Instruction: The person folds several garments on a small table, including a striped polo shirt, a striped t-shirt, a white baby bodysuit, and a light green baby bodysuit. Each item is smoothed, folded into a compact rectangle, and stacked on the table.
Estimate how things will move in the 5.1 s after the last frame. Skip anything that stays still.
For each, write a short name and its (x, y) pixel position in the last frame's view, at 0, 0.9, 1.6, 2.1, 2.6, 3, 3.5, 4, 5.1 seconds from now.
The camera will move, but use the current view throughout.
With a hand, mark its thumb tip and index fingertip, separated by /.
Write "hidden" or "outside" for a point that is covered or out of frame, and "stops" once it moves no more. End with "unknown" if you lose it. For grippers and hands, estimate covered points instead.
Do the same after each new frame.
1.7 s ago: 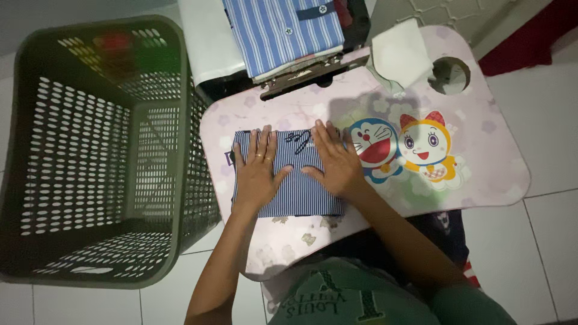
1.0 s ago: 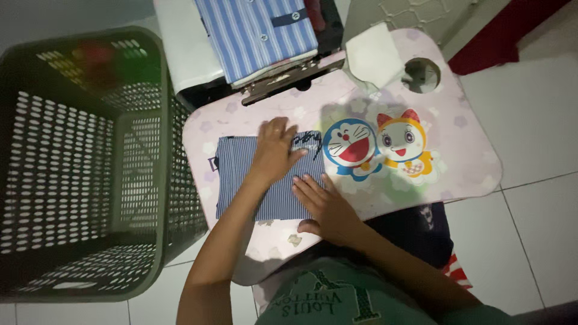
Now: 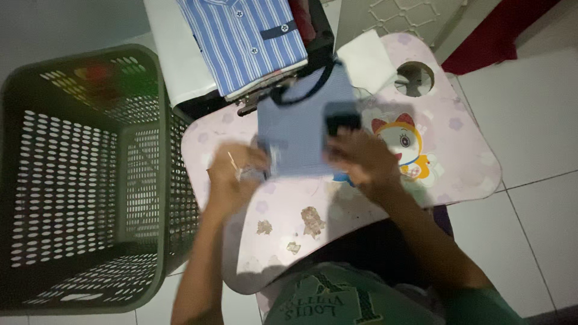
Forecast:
navy striped t-shirt with black pocket: (305, 125) (302, 159) (302, 159) (304, 158) (311, 166) (300, 137) outside (225, 2) (248, 15)
white sock: (368, 61) (368, 61) (368, 61) (368, 61) (368, 61) (368, 61) (368, 61) (368, 61) (361, 46)
left hand: (260, 173)/(264, 166) (304, 171)/(264, 143) (306, 180)/(269, 149) (287, 174)/(265, 164) (281, 165)/(279, 156) (259, 138)/(258, 124) outside outside (319, 72)/(318, 49)
right hand: (345, 170)/(327, 156) (316, 178)/(326, 138) (310, 186)/(324, 144) (327, 173)/(346, 143) (342, 160)/(345, 147) (343, 130)/(338, 110) outside outside (366, 54)/(387, 37)

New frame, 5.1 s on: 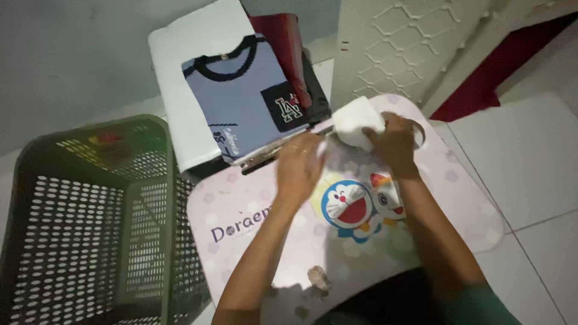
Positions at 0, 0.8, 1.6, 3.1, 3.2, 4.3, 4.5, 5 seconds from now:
white sock: (358, 122) (347, 166) (342, 231) (329, 233) (329, 226) (303, 208) (295, 195) (305, 205)
white sock: hidden hidden hidden hidden hidden (304, 234) (304, 234) (322, 238)
left hand: (323, 153)/(321, 135) (337, 171)/(322, 157) (320, 248)/(298, 225) (295, 219)/(291, 218) (291, 213)/(286, 209) (263, 210)/(265, 209) (257, 202)/(252, 200) (305, 247)/(273, 213)
right hand: (362, 129)/(380, 115) (348, 204)/(353, 198) (368, 215)/(376, 195) (371, 201)/(374, 180) (366, 193)/(370, 172) (352, 162)/(354, 147) (336, 164)/(338, 148) (350, 200)/(354, 181)

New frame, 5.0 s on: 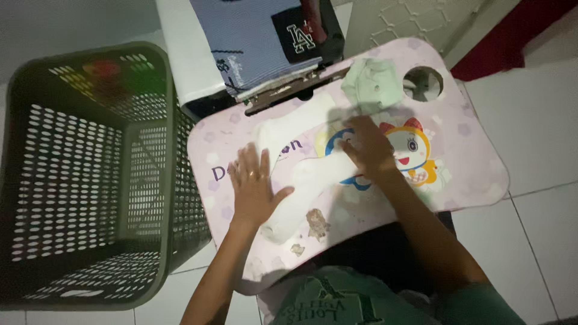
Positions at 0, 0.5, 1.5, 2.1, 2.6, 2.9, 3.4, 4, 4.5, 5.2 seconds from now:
white sock: (289, 125) (289, 125) (282, 143) (289, 141) (300, 130) (299, 136) (287, 170) (293, 180) (295, 195) (307, 198)
white sock: (310, 178) (311, 181) (311, 181) (312, 181) (309, 179) (306, 178) (327, 176) (322, 166) (312, 154) (312, 156)
left hand: (293, 187)/(263, 150) (299, 169)/(277, 137) (244, 179)/(233, 169) (275, 213)/(269, 201) (281, 150)/(292, 138) (295, 151)/(300, 128) (292, 164)/(293, 134) (314, 189)/(288, 158) (293, 161)/(279, 131) (306, 205)/(306, 166)
right hand: (343, 145)/(350, 126) (328, 154)/(333, 129) (318, 160)/(326, 124) (370, 160)/(379, 139) (332, 164)/(349, 148) (314, 175)/(341, 139) (324, 157)/(333, 130) (316, 164)/(299, 134) (358, 179)/(344, 161) (337, 200)/(335, 164)

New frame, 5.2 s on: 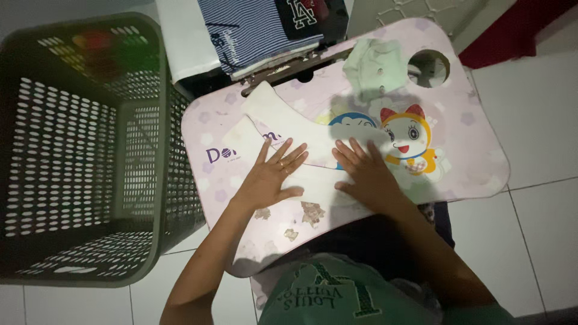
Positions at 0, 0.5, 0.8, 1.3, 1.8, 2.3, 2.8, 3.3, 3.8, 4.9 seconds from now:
white sock: (305, 183) (302, 179) (302, 181) (302, 181) (303, 183) (312, 134) (316, 133) (316, 134) (319, 137) (299, 141)
left hand: (303, 191)/(305, 151) (296, 166)/(291, 131) (292, 163)/(285, 124) (257, 138)/(245, 121) (243, 143)/(235, 142) (250, 98)/(244, 97) (256, 96)/(247, 93) (259, 99)/(250, 96) (302, 122)/(282, 92) (331, 167)/(334, 149)
right hand: (336, 187)/(335, 149) (345, 174)/(344, 143) (346, 168)/(350, 137) (349, 167)/(355, 144) (354, 183)/(370, 178) (383, 122)/(389, 113) (384, 119)/(391, 112) (382, 123)/(391, 115) (370, 132)/(388, 104) (365, 145)/(362, 130)

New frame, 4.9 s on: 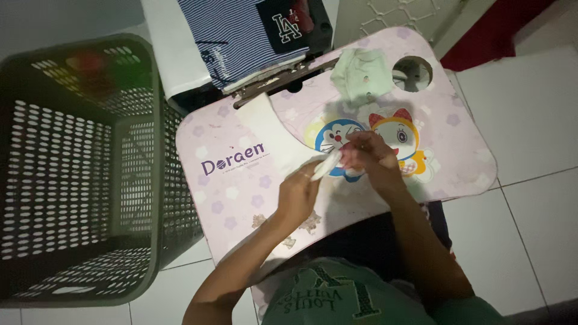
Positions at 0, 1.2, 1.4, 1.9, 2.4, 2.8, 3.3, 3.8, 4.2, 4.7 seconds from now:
white sock: (289, 152) (278, 163) (279, 165) (281, 160) (279, 147) (276, 143) (276, 143) (280, 142) (280, 144) (231, 133)
light green patterned sock: (362, 77) (362, 77) (362, 77) (362, 77) (362, 77) (362, 77) (362, 77) (362, 77) (362, 77) (318, 121)
left hand: (321, 176)/(323, 158) (276, 177)/(260, 161) (275, 185)/(256, 156) (268, 176)/(265, 167) (267, 146)/(262, 144) (269, 144)/(251, 126) (277, 149)/(251, 129) (277, 146)/(255, 127) (272, 144)/(253, 126) (225, 136)/(200, 125)
right hand: (353, 153)/(349, 138) (298, 194)/(282, 164) (300, 188)/(287, 168) (294, 185)/(290, 156) (288, 153)/(298, 119) (280, 174)/(280, 134) (282, 170)/(291, 128) (292, 164)/(298, 133) (343, 117)/(344, 98) (322, 167)/(321, 153)

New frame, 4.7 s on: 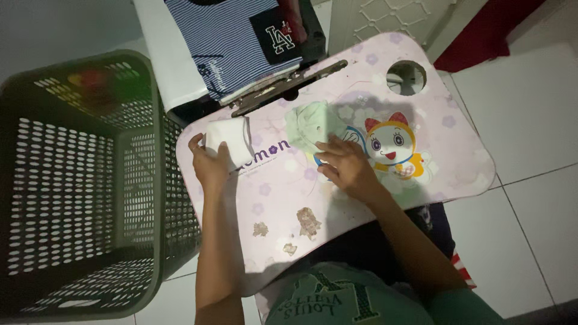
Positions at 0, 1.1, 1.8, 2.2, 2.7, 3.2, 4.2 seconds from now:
light green patterned sock: (314, 126) (339, 146) (332, 152) (329, 149) (324, 104) (329, 114) hidden
light green patterned sock: hidden hidden hidden hidden (325, 155) (325, 156) (336, 113)
left hand: (223, 144)/(199, 134) (306, 148)/(296, 133) (289, 159)/(281, 149) (299, 142)/(289, 129) (285, 110)/(279, 92) (290, 169)/(280, 156) (288, 116)/(281, 104)
right hand: (321, 171)/(319, 158) (385, 143)/(396, 132) (365, 147)/(376, 133) (342, 171)/(348, 138) (372, 114)/(361, 105) (357, 151)/(371, 137) (386, 102)/(392, 90)

